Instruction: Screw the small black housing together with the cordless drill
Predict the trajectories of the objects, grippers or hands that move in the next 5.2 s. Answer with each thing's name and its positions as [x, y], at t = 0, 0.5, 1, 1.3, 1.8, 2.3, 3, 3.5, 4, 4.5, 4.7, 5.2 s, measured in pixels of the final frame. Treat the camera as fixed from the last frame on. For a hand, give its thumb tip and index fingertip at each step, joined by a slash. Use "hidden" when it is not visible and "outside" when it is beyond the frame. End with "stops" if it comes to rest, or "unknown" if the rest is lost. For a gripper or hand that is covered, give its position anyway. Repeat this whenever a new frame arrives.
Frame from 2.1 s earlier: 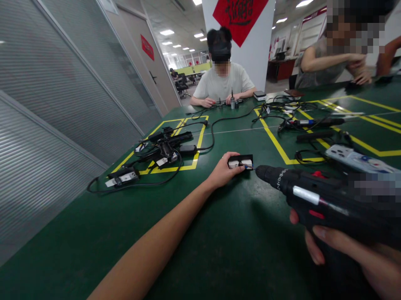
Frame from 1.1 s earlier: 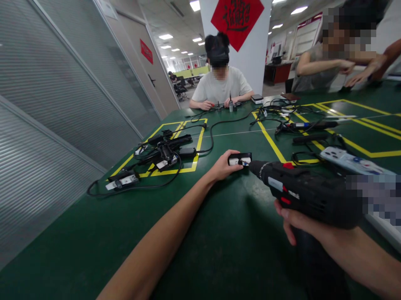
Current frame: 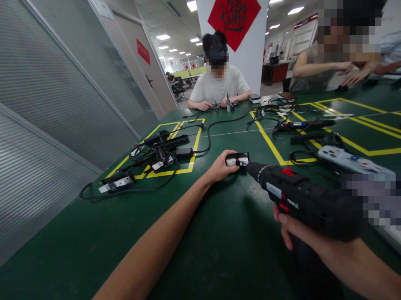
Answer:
right hand: [279, 211]/[278, 218] [282, 212]/[278, 216] [283, 218]/[277, 218] [283, 216]/[275, 210] [280, 215]/[273, 202] [279, 216]/[276, 216] [277, 214]/[277, 223] [281, 225]/[280, 219] [281, 230]/[279, 217] [280, 228]/[274, 211] [280, 229]/[273, 208] [280, 223]/[282, 223]

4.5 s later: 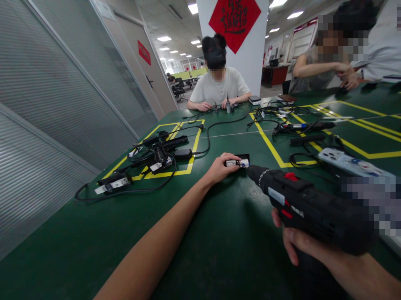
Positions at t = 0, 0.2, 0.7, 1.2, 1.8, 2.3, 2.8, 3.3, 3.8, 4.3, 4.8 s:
black cordless drill: [312, 209] [312, 209] [315, 208] [316, 210] [314, 208] [312, 208] [306, 210] [306, 209] stops
right hand: [280, 234]/[274, 215] [280, 234]/[273, 212] [281, 229]/[283, 228] [283, 232]/[284, 226] [282, 226]/[284, 230] [279, 228]/[282, 220] [274, 227]/[277, 232] [274, 230]/[277, 229] [275, 228]/[278, 230] [274, 229]/[274, 228] [271, 228]/[272, 229]

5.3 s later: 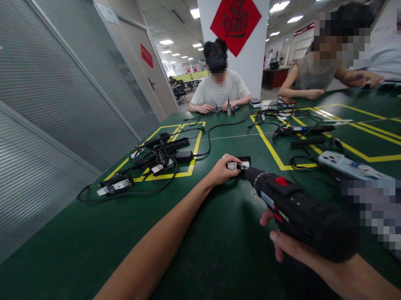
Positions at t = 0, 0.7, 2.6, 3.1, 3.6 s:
right hand: [268, 232]/[265, 219] [269, 229]/[271, 231] [275, 225]/[275, 229] [273, 226]/[277, 233] [275, 225]/[277, 234]

